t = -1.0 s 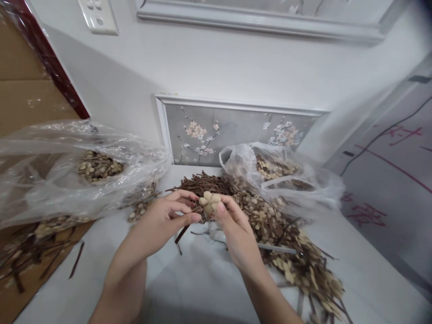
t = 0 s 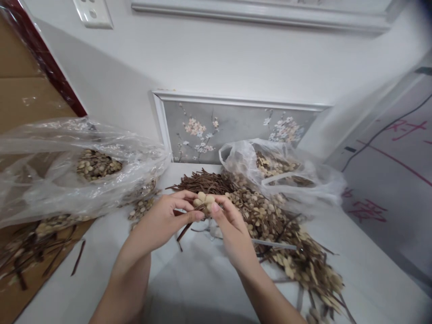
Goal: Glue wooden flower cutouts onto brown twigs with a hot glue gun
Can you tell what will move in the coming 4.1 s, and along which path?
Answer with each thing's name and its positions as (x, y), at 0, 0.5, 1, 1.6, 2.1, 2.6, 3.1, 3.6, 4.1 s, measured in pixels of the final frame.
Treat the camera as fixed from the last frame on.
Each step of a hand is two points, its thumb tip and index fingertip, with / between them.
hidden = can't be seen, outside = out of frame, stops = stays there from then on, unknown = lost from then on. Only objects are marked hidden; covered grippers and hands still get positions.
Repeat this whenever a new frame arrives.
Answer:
wooden flower cluster with twig stems: (204, 203) (204, 203) (205, 203) (209, 203) (209, 203) (214, 202) (212, 204) (221, 200) (220, 202)
left hand: (205, 212)/(203, 223) (205, 212)/(205, 222) (206, 213)/(204, 225) (205, 212)/(204, 221) (203, 209)/(202, 221) (210, 205)/(209, 215) (206, 203)/(205, 218) (214, 207)/(209, 220) (216, 211)/(209, 217)
right hand: (213, 203)/(206, 199) (208, 207)/(205, 201) (206, 206)/(205, 204) (211, 203)/(209, 203) (211, 205)/(209, 204) (215, 203)/(213, 205) (213, 205)/(210, 207) (224, 200)/(220, 200) (218, 204)/(218, 198)

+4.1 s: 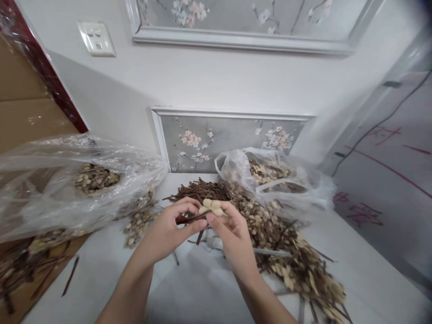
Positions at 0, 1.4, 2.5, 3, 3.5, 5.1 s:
wooden flower cluster with twig stems: (211, 210) (199, 224) (206, 210) (201, 210) (209, 214) (220, 214)
left hand: (207, 219)/(201, 225) (204, 217)/(195, 230) (205, 220)/(205, 223) (200, 212)/(200, 211) (207, 216)/(203, 228) (209, 217)/(206, 230)
right hand: (209, 212)/(209, 207) (208, 226)/(211, 193) (207, 224)/(203, 209) (208, 219)/(203, 222) (212, 217)/(206, 222) (220, 213)/(217, 227)

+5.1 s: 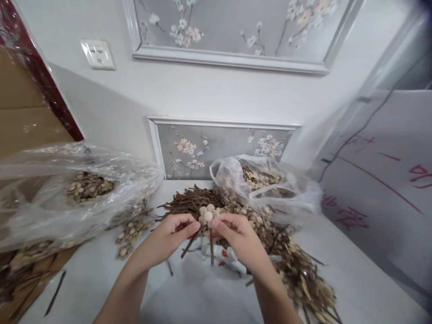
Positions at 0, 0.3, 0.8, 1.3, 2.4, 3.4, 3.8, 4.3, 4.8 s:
wooden flower cluster with twig stems: (209, 217) (210, 214) (203, 225) (217, 221) (208, 244) (136, 232) (120, 255) stops
small bunch of brown twigs: (169, 267) (169, 267) (169, 267) (169, 267) (169, 267) (169, 267) (165, 268) (159, 302) outside
left hand: (202, 223)/(199, 236) (204, 228)/(199, 239) (198, 223)/(196, 234) (203, 240)/(202, 249) (206, 252)/(209, 257) (143, 226)/(142, 230) (173, 244)/(176, 247) (169, 253)/(180, 257) (172, 258)/(169, 252)
right hand: (212, 218)/(210, 233) (222, 214)/(217, 221) (222, 215)/(216, 211) (262, 238)/(247, 229) (265, 226)/(243, 221) outside (189, 267)/(192, 256) (178, 267)/(177, 275) (172, 271)/(167, 267)

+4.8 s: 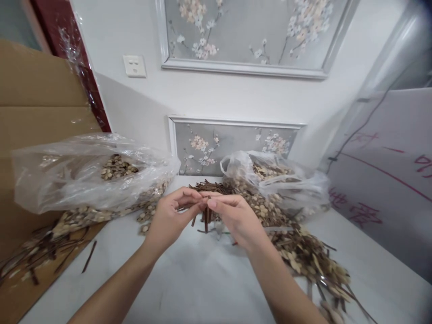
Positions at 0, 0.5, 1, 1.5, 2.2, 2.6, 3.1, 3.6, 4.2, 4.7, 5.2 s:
small bunch of brown twigs: (205, 212) (199, 205) (203, 208) (203, 209) (201, 209) (201, 209) (203, 207) (203, 208) (200, 205) (202, 200) (204, 205)
left hand: (205, 201)/(200, 200) (206, 204)/(203, 208) (206, 207)/(204, 210) (205, 205)/(199, 199) (207, 209)/(208, 213) (209, 212)/(207, 218) (207, 214)/(204, 221) (206, 207)/(208, 215) (204, 216)/(197, 213) (203, 214)/(200, 218) (207, 215)/(201, 218)
right hand: (208, 202)/(202, 201) (202, 184)/(200, 181) (204, 184)/(203, 181) (203, 185)/(201, 185) (205, 183)/(206, 182) (205, 184)/(205, 183) (214, 182)/(215, 178) (214, 182)/(217, 173) (212, 184)/(217, 170) (214, 185)/(221, 168) (215, 185)/(223, 170)

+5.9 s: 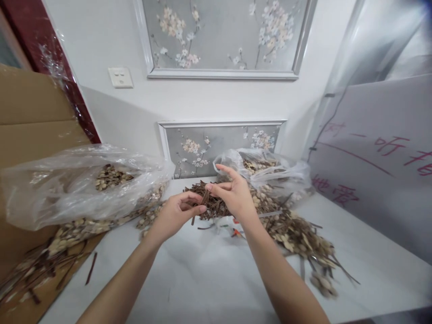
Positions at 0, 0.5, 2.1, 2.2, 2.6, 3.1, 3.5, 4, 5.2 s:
small bunch of brown twigs: (204, 200) (197, 205) hidden (175, 216) (184, 205) (177, 211) (174, 216) (170, 210) (184, 247)
pale wooden flower cutout: hidden hidden hidden hidden hidden (190, 199) (188, 202) (182, 193) (193, 232)
left hand: (206, 207)/(202, 203) (199, 206)/(198, 212) unknown
right hand: (208, 184)/(215, 166) (205, 189)/(214, 165) (190, 211)/(189, 205) (188, 207)/(188, 203) (192, 189)/(187, 189) (191, 199)/(196, 170) (213, 200)/(216, 192) (231, 227)/(235, 222) (225, 238)/(234, 246)

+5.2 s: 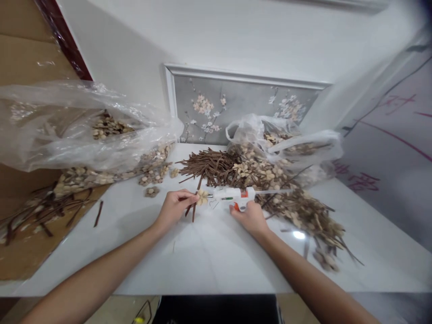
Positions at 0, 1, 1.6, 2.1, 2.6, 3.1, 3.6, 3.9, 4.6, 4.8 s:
white hot glue gun: (235, 194) (236, 196) (235, 196) (235, 197) (237, 197) (239, 199) (238, 199) (238, 199) (236, 205) (239, 200)

